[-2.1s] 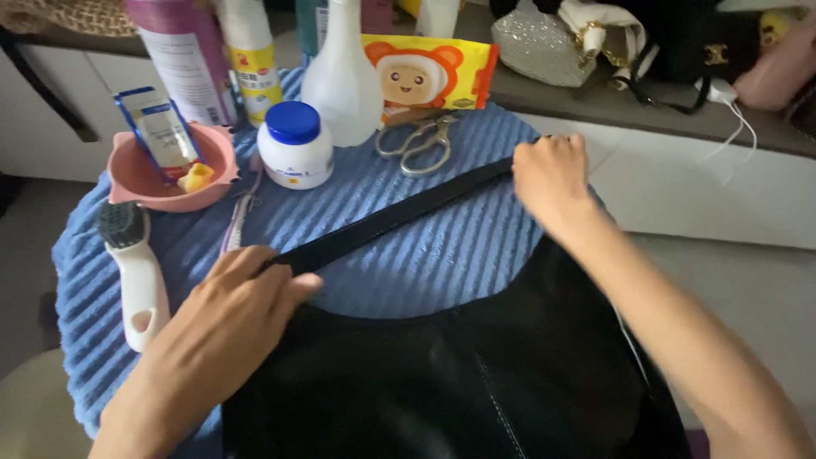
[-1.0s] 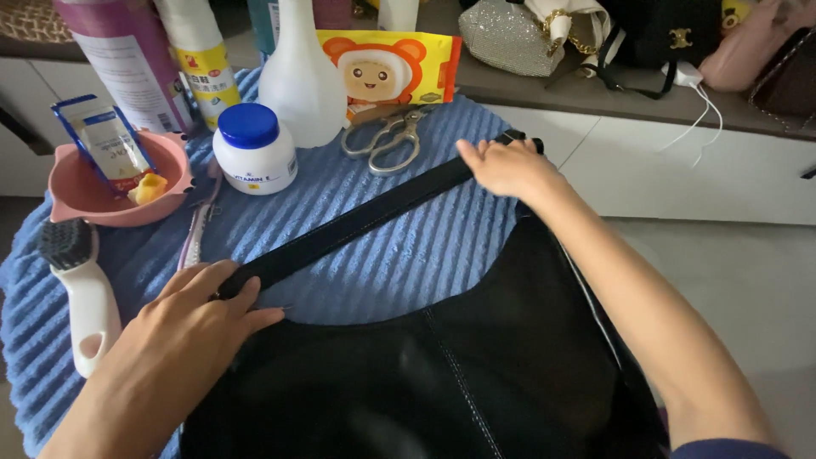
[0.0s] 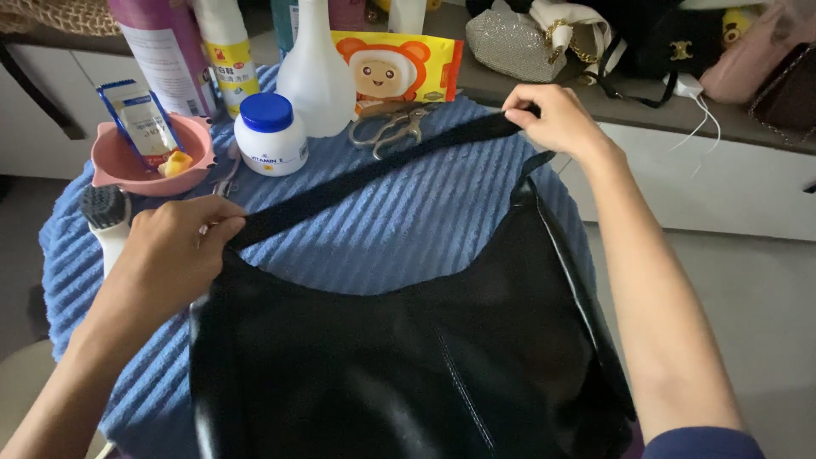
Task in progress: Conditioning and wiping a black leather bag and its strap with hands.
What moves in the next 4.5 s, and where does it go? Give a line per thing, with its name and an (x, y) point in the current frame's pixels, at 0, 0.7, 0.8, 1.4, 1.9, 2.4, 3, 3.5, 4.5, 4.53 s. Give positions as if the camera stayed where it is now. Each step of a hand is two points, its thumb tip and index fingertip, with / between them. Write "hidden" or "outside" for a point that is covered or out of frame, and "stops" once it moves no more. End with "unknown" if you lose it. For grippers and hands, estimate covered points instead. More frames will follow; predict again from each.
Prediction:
left hand: (236, 227)/(250, 219) (256, 228)/(251, 214) (255, 229)/(249, 215) (252, 227)/(245, 219) (244, 227)/(232, 215) (244, 229)/(233, 217) (246, 229)/(231, 217) (247, 226)/(230, 215) (234, 237)/(223, 219) (234, 237)/(222, 219)
right hand: (505, 121)/(499, 122) (345, 230)/(342, 195) (369, 212)/(371, 184) (454, 162)/(465, 148) (443, 140)/(467, 153) (453, 144)/(500, 128) (452, 141)/(492, 159) (416, 184)/(415, 180) (312, 264)/(295, 216) (322, 257)/(306, 211)

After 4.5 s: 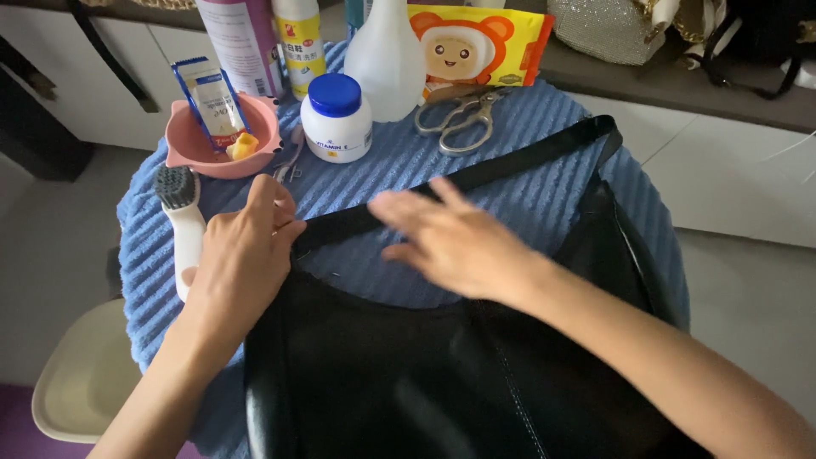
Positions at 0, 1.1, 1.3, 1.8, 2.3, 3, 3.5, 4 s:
right hand: (380, 255)/(366, 204) (531, 175)/(517, 157) (554, 158)/(540, 151) (557, 146)/(584, 124) (541, 134)/(567, 115) (500, 181)/(530, 154) (443, 214)/(440, 180) (504, 152)/(523, 143)

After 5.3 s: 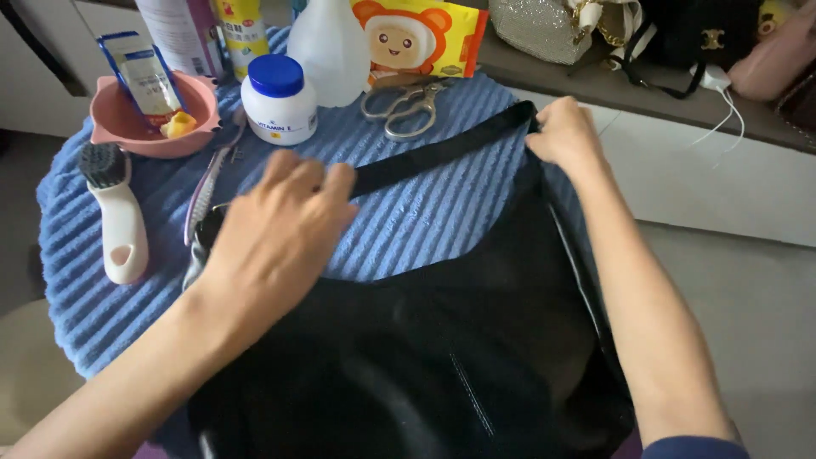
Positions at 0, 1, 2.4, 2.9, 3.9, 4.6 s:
left hand: (354, 217)/(338, 182) (421, 176)/(417, 172) (366, 186)/(361, 178) (363, 190)/(360, 181) stops
right hand: (520, 139)/(538, 120) (505, 137)/(484, 109) (415, 155)/(419, 187) (447, 205)/(408, 186) (475, 200)/(473, 196) (429, 194)/(433, 192)

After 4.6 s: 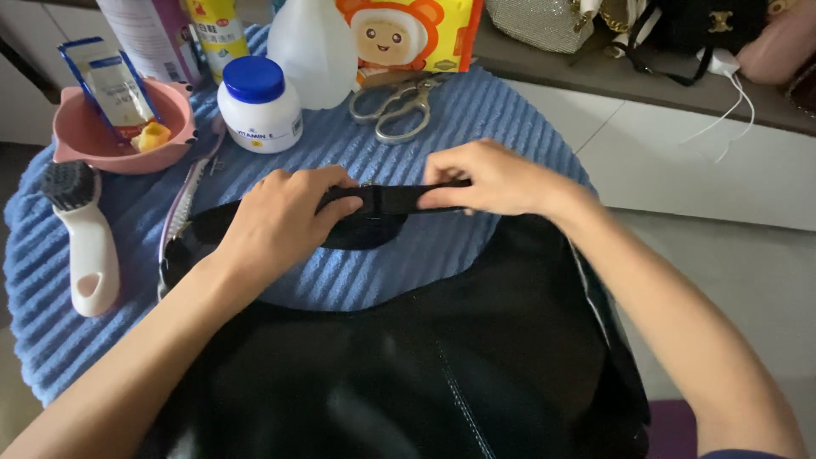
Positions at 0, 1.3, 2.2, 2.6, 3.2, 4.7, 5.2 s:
left hand: (353, 198)/(346, 193) (352, 197)/(346, 192) (350, 196)/(347, 189) (352, 198)/(348, 193) (350, 194)/(347, 188) (337, 168)/(331, 158) (349, 176)/(345, 166)
right hand: (425, 203)/(428, 199) (395, 181)/(420, 206) (433, 111)/(413, 186) (457, 121)/(441, 191) (463, 178)/(445, 203) (388, 179)/(395, 182) (492, 155)/(498, 174)

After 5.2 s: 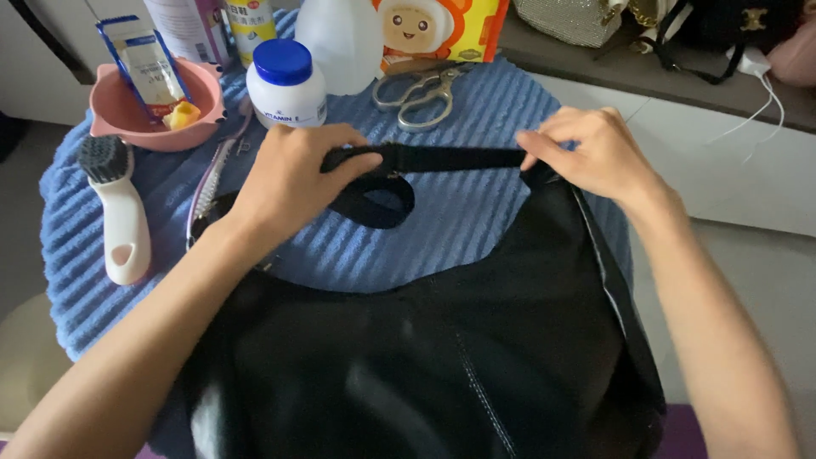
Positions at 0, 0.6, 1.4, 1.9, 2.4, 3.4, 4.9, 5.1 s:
black leather shoulder bag: (418, 338) (424, 343) (411, 353) (407, 354) (396, 353) (413, 342) stops
left hand: (374, 159)/(369, 149) (279, 244)/(239, 177) (224, 251)/(201, 213) (238, 273)/(203, 247) (233, 275)/(195, 259) (232, 277)/(198, 265) (326, 317)/(302, 268) (326, 322)/(296, 257)
right hand: (515, 143)/(520, 164) (561, 99)/(555, 109) (247, 237)/(275, 238) (251, 256)/(267, 260) (207, 205)/(210, 215) (340, 195)/(349, 202) (306, 291)/(273, 236) (333, 267)/(335, 222)

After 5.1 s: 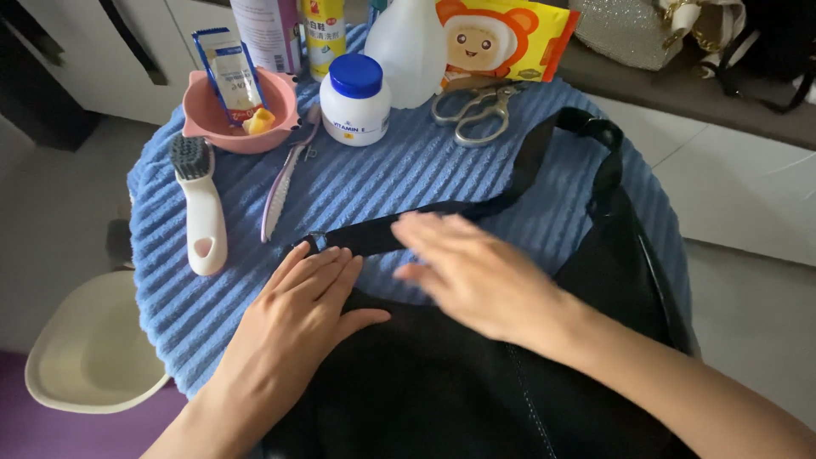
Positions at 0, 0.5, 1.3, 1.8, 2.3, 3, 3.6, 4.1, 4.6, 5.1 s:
left hand: (383, 324)/(360, 259) (381, 322)/(355, 262) (375, 330)/(358, 260) (375, 329)/(357, 265) (376, 330)/(358, 262) (373, 327)/(353, 269) (351, 260)/(341, 220) (326, 270)/(325, 251) (318, 273)/(332, 272) (312, 277)/(328, 271)
right hand: (398, 271)/(395, 227) (382, 259)/(384, 220) (474, 240)/(482, 193) (539, 201)/(506, 179) (542, 221)/(517, 201) (461, 234)/(449, 215) (542, 146)/(536, 162) (518, 209)/(510, 196) (358, 292)/(336, 240) (468, 201)/(489, 169)

